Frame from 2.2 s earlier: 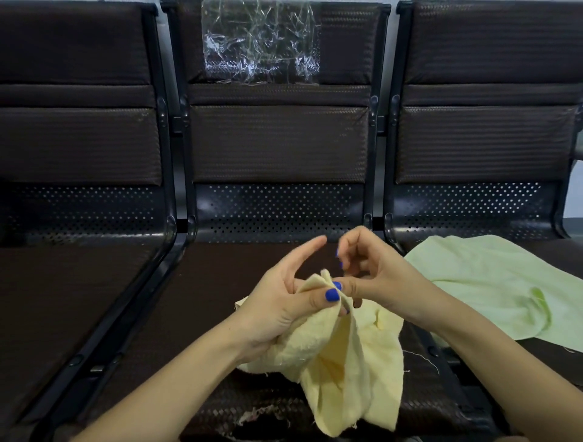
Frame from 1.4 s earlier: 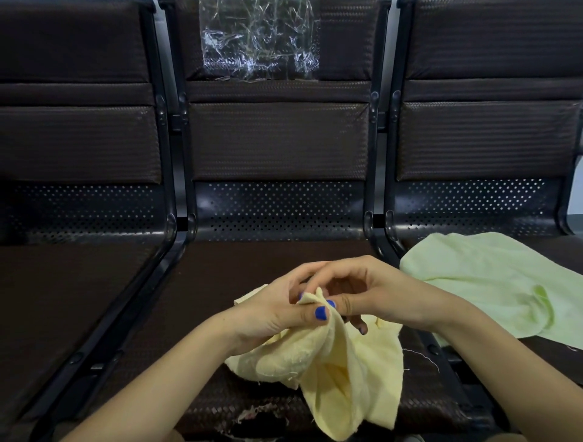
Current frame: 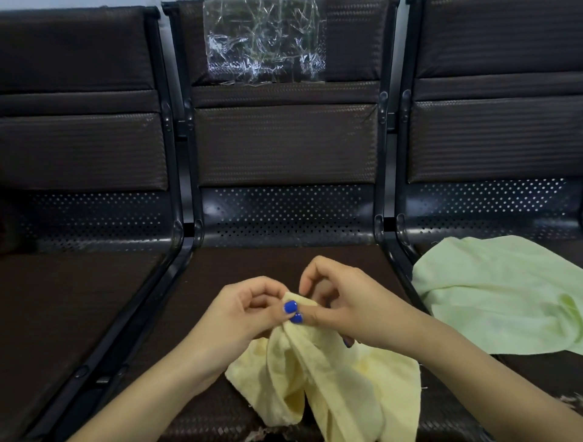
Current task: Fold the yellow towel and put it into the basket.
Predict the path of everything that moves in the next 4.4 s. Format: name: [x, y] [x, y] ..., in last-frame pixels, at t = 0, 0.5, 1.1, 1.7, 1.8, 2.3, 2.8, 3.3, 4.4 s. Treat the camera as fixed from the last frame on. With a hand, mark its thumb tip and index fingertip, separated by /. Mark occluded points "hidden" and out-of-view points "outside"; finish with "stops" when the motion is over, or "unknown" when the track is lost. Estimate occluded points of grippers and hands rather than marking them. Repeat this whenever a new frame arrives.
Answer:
yellow towel: [328, 374] [317, 365] [292, 348] [267, 371] [254, 362] [285, 347] [280, 344] [304, 293] [319, 372]
left hand: [297, 309]/[299, 304] [252, 275]/[265, 279] [164, 248]/[173, 245] [185, 237]/[191, 244] [189, 236]/[196, 243] [127, 254]/[131, 256] [106, 260]/[109, 262] outside [193, 258]/[193, 267]
right hand: [286, 314]/[302, 294] [283, 324]/[291, 310] [300, 332]/[337, 344] [240, 398]/[239, 355] [241, 413]/[247, 370] [291, 340]/[321, 343] [347, 326]/[388, 337] outside/[560, 162] [406, 239]/[436, 256]

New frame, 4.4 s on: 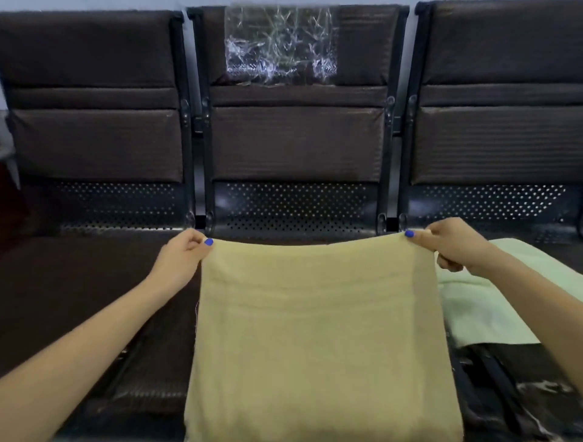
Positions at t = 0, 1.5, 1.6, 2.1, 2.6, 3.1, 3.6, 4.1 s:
yellow towel: [321, 346] [310, 305] [311, 305] [314, 300] [308, 293] [311, 296] [311, 302] [311, 304]
left hand: [210, 241]/[210, 250] [227, 349]/[215, 342] [233, 345]/[225, 330] [238, 323]/[228, 324] [204, 352]/[214, 334] [192, 344]/[204, 336] [205, 342]/[207, 335] [205, 351]/[202, 343]
right hand: [405, 232]/[431, 248] [391, 351]/[403, 319] [393, 356]/[415, 332] [403, 347]/[422, 347] [403, 313]/[398, 315] [412, 334]/[417, 342] [426, 356]/[413, 348] [430, 371]/[409, 354]

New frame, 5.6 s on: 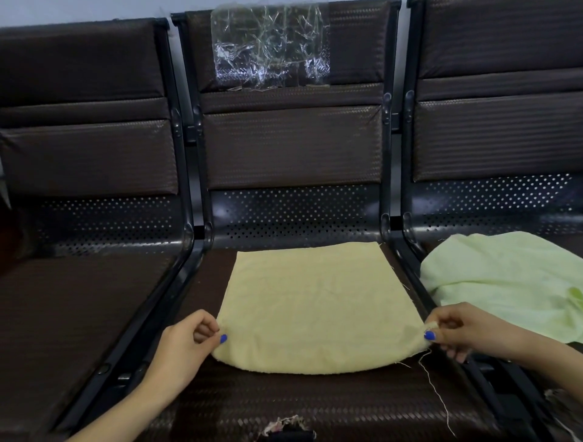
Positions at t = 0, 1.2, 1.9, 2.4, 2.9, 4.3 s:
yellow towel: [319, 308] [319, 305] [319, 291] [324, 308] [345, 380] [330, 362]
left hand: [223, 338]/[216, 336] [217, 324]/[215, 318] [220, 320]/[207, 321] [195, 364]/[202, 356] [201, 441]/outside [236, 339]/[223, 329]
right hand: [420, 341]/[426, 339] [435, 350]/[431, 346] [443, 300]/[446, 312] [445, 316]/[467, 327] [522, 379]/[517, 357] [403, 308]/[416, 311]

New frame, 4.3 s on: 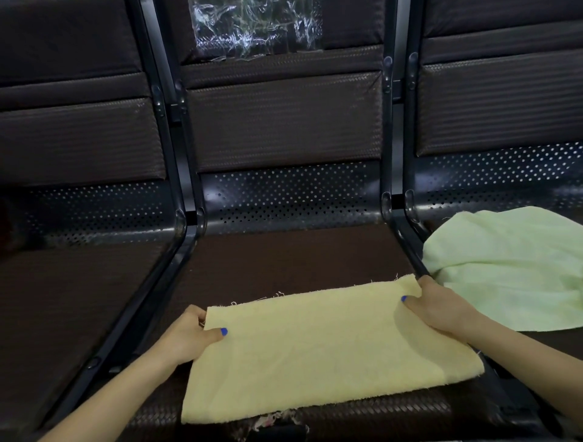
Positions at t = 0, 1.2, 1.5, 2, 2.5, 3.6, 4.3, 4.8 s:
yellow towel: [326, 351] [334, 344] [329, 342] [305, 348] [266, 348] [261, 345] [305, 285] [321, 390]
left hand: [228, 329]/[213, 320] [319, 339]/[325, 319] [321, 335]/[313, 299] [207, 289]/[205, 267] [213, 313]/[232, 322] [228, 326]/[227, 329] [260, 322]/[262, 282] outside/[292, 376]
right hand: [403, 293]/[417, 296] [409, 310]/[432, 325] [408, 304]/[414, 317] [376, 276]/[369, 275] [204, 357]/[197, 357] [296, 307]/[312, 300] [358, 304]/[332, 272] [362, 369]/[353, 372]

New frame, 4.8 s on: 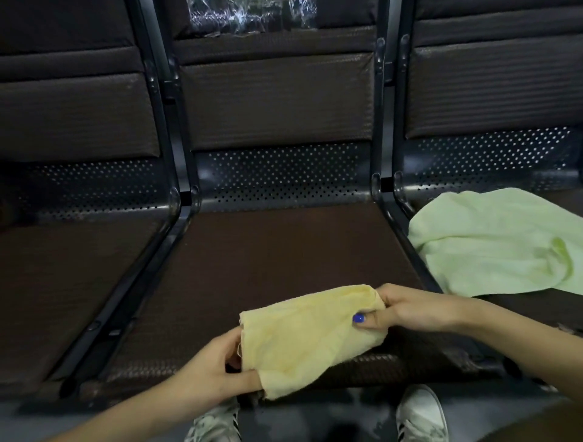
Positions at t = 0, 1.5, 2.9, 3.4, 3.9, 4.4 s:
yellow towel: [310, 337] [307, 327] [576, 350] outside outside outside
left hand: [284, 382]/[283, 328] [331, 301]/[293, 311] [456, 294]/[452, 297] outside outside outside
right hand: [347, 319]/[339, 326] [326, 285]/[332, 274] outside/[532, 320] outside outside outside

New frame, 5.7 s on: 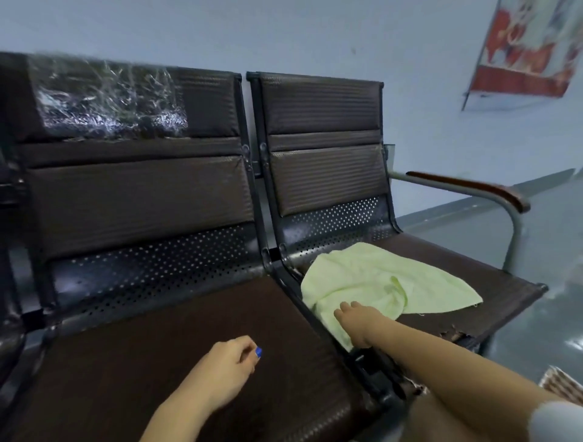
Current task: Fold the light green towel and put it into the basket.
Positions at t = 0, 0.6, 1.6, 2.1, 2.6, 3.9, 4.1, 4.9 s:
light green towel: [378, 285] [387, 284] [351, 308] [321, 311] [236, 347] [239, 353] [224, 351] [211, 353]
left hand: [259, 349]/[260, 365] [258, 339]/[264, 328] [212, 300]/[222, 324] [136, 290]/[146, 311] outside [80, 297]/[102, 309] outside/[22, 357] [79, 322]/[88, 325]
right hand: [354, 329]/[343, 313] [342, 254]/[339, 256] [216, 302]/[213, 312] [192, 327]/[210, 332] [216, 345]/[228, 336] [253, 366]/[248, 353] [269, 341]/[275, 339] [261, 277]/[264, 288]

